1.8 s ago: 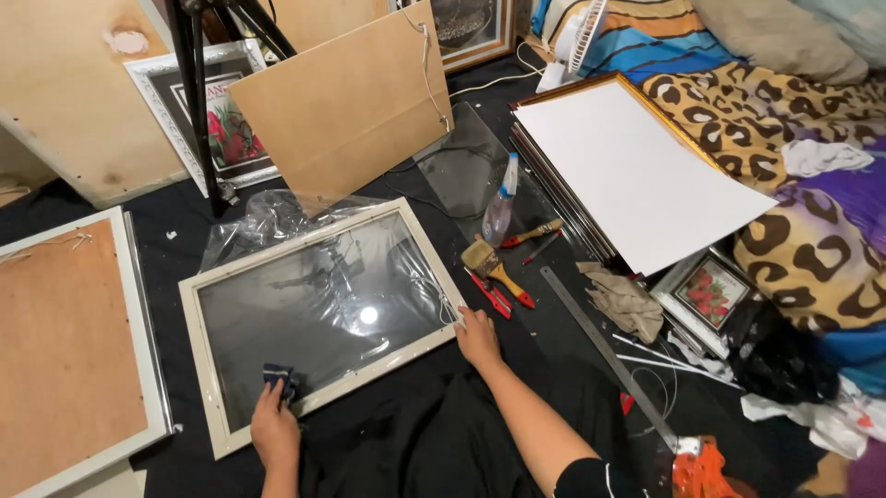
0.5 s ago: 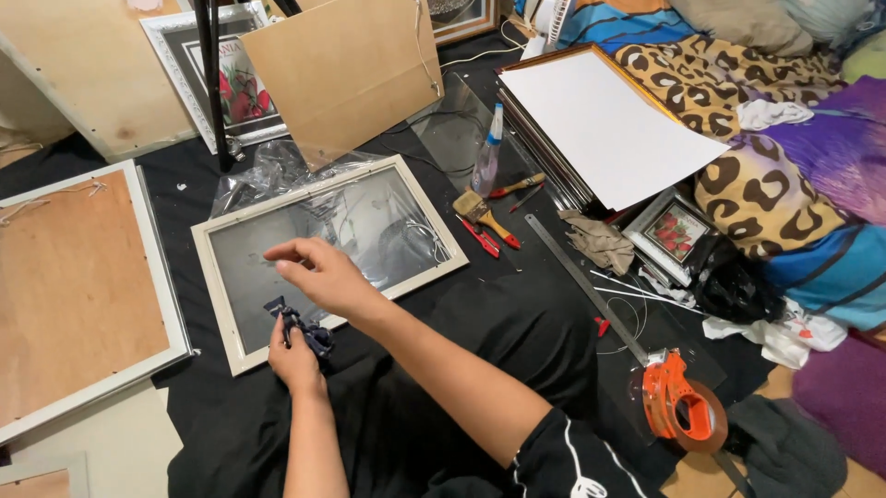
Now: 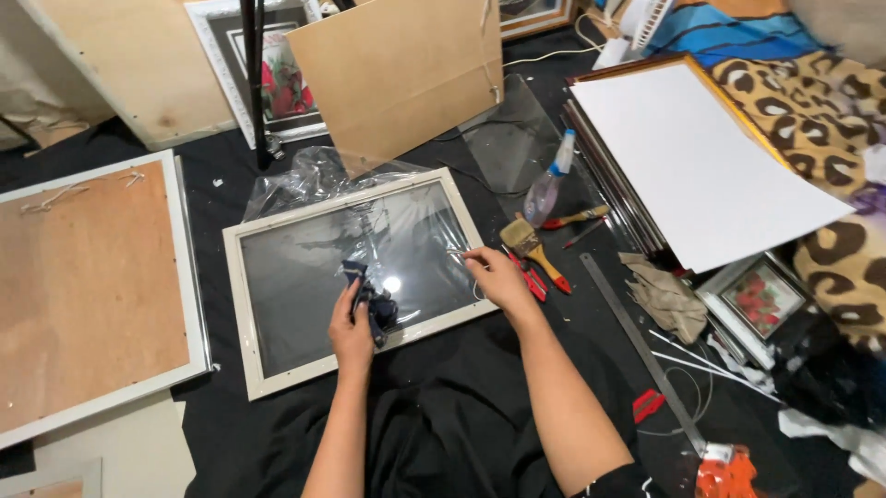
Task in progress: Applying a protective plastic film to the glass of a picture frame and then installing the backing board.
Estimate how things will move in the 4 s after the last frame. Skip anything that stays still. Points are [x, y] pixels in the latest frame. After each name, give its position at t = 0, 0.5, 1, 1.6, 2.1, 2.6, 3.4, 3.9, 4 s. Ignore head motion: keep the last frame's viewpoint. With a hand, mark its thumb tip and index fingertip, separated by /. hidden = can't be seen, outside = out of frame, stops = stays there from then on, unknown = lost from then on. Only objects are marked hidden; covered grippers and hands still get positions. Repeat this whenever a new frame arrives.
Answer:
dark blue cloth with white stripes: [371, 297] [362, 310] [447, 293] [337, 320] [401, 277] [322, 291] [278, 279] [395, 227] [416, 222]
left hand: [361, 305]/[356, 280] [375, 326]/[372, 311] [445, 303]/[455, 297] [346, 339]/[346, 313] [403, 290]/[410, 272] [331, 302]/[327, 280] [279, 292]/[274, 269] [403, 240]/[401, 220] [431, 234]/[428, 211]
right hand: [466, 263]/[462, 255] [457, 219]/[450, 214] [482, 213]/[474, 208] [467, 215]/[458, 213] [461, 227]/[453, 223] [457, 225]/[448, 222] [474, 244]/[489, 239] [454, 259]/[475, 248] [456, 259]/[476, 248]

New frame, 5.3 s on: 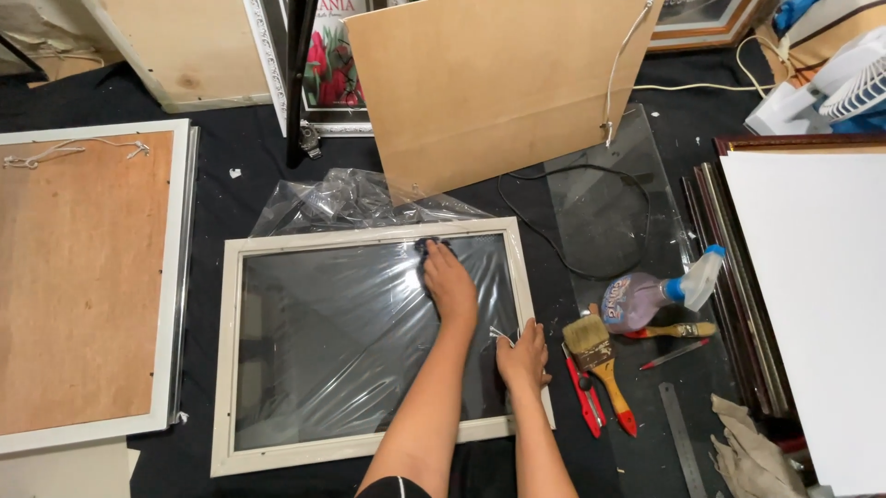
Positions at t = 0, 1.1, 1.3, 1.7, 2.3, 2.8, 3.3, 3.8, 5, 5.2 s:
dark blue cloth with white stripes: [436, 259] [495, 380] [449, 253] [445, 327] [378, 249] [368, 401] [324, 255] [316, 402] [266, 300] [259, 268]
left hand: [445, 263]/[439, 246] [492, 396]/[514, 387] [458, 272]/[471, 258] [451, 350]/[470, 333] [386, 258]/[399, 243] [357, 428]/[386, 409] [316, 277]/[340, 243] [311, 423]/[338, 400] [273, 320]/[271, 291] [265, 275]/[259, 250]
right hand: [503, 339]/[532, 320] [533, 341]/[533, 315] stops

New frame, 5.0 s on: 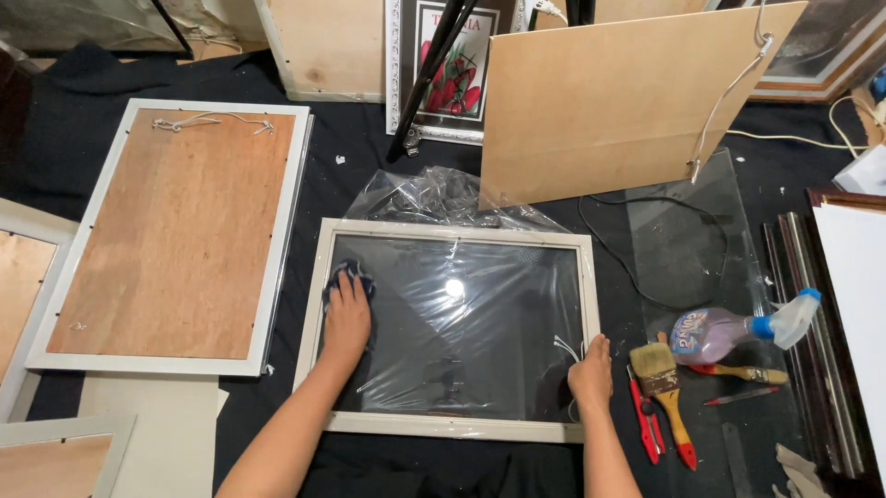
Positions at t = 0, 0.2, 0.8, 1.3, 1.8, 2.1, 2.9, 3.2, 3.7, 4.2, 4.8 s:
dark blue cloth with white stripes: [349, 284] [346, 254] [345, 257] [340, 322] [346, 401] [481, 380] [555, 364] [481, 368] [399, 353] [502, 331] [476, 285]
left hand: [352, 303]/[354, 276] [350, 260]/[349, 237] [355, 260]/[347, 234] [351, 337]/[347, 306] [360, 413]/[355, 384] [501, 403]/[501, 368] [309, 377]/[300, 357] [308, 373]/[301, 352] [300, 376]/[295, 353] [308, 363]/[297, 347] [306, 365]/[297, 346]
right hand: [591, 368]/[603, 337] [592, 368]/[604, 336] [592, 367]/[603, 336] [584, 367]/[597, 335] [582, 369]/[594, 335] [570, 371]/[581, 337] [562, 379]/[571, 349] [468, 366]/[483, 341] [410, 364]/[395, 333] [495, 331]/[504, 306] [481, 295]/[476, 267]

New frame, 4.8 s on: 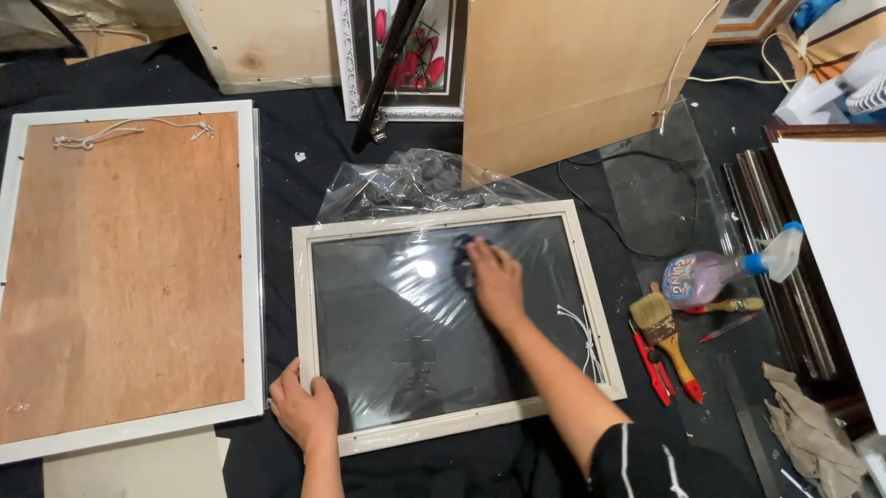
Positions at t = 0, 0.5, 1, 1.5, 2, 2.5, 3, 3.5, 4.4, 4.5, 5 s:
dark blue cloth with white stripes: [473, 263] [531, 235] [396, 261] [352, 317] [506, 371] [498, 383] [352, 376] [393, 380] [553, 342] [489, 330] [414, 309]
left hand: [311, 382]/[296, 363] [312, 379]/[298, 360] [315, 380]/[303, 358] [313, 376]/[302, 358] [310, 396]/[277, 382] [492, 422]/[470, 384] [382, 404]/[364, 378] [396, 383]/[397, 386] [555, 346]/[569, 336] [493, 342]/[500, 321] [431, 319]/[415, 297]
right hand: [480, 272]/[471, 245] [534, 236]/[536, 217] [383, 264]/[380, 238] [342, 341]/[322, 325] [519, 384]/[490, 372] [512, 383]/[510, 363] [612, 375]/[602, 354] [593, 354]/[580, 340] [613, 309]/[602, 298] [611, 309]/[600, 299] [599, 309]/[588, 300]

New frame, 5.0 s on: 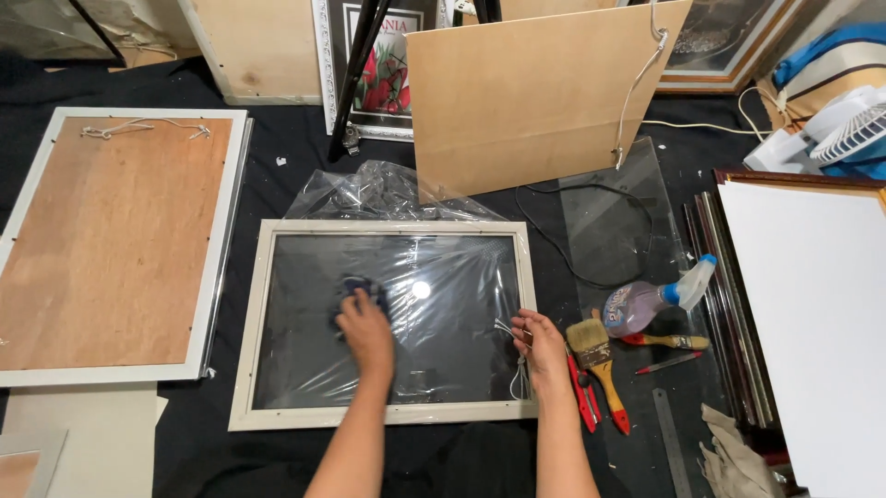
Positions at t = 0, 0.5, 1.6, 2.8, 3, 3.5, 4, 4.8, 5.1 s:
dark blue cloth with white stripes: [359, 302] [464, 301] [289, 260] [473, 287] [492, 381] [490, 394] [580, 361] [577, 402] [577, 402]
wide paintbrush with yellow and red handle: [599, 369] [599, 369] [599, 369] [599, 369] [599, 369] [599, 369] [599, 369] [645, 363] [618, 348]
left hand: [375, 314]/[361, 291] [464, 310]/[476, 287] [294, 267]/[279, 248] [482, 308]/[492, 281] [491, 403]/[515, 379] [492, 414]/[511, 398] [602, 410]/[586, 365] [233, 406]/[238, 393] [246, 388]/[242, 379]
right hand: [528, 321]/[522, 312] [530, 324]/[524, 316] [508, 321]/[500, 315] [556, 314]/[551, 304] [562, 313]/[555, 304] [637, 333]/[634, 321] [602, 393]/[623, 380] [666, 362]/[690, 368] [597, 349]/[606, 350]

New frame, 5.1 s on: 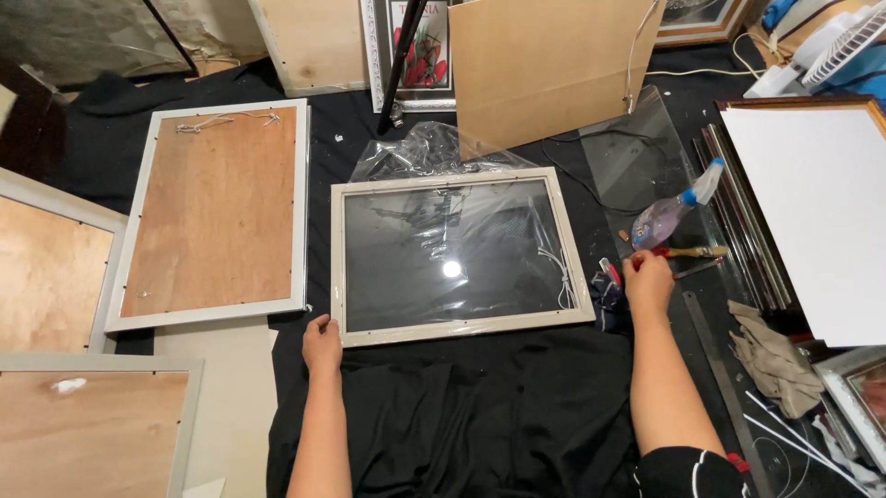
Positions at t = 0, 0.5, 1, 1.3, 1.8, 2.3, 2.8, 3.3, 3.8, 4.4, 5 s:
wide paintbrush with yellow and red handle: [645, 259] [529, 282] [579, 275] [571, 279] [444, 294] [356, 281] [342, 288] [464, 239] [502, 217] [376, 214] [517, 183]
left hand: [333, 321]/[327, 317] [335, 318]/[324, 319] [334, 317]/[323, 320] [334, 316]/[323, 320] [323, 307]/[325, 314] [297, 312]/[325, 315] [287, 312]/[312, 313] [299, 303]/[319, 309] [317, 297]/[321, 311] stops
right hand: [627, 260]/[635, 260] [539, 269]/[539, 267] [580, 267]/[583, 266] [571, 272]/[578, 273] [448, 296]/[454, 295] [357, 290]/[360, 286] [349, 287]/[352, 283] [482, 233]/[486, 230] [516, 218]/[521, 216] [395, 207]/[399, 207] [534, 180]/[540, 180]

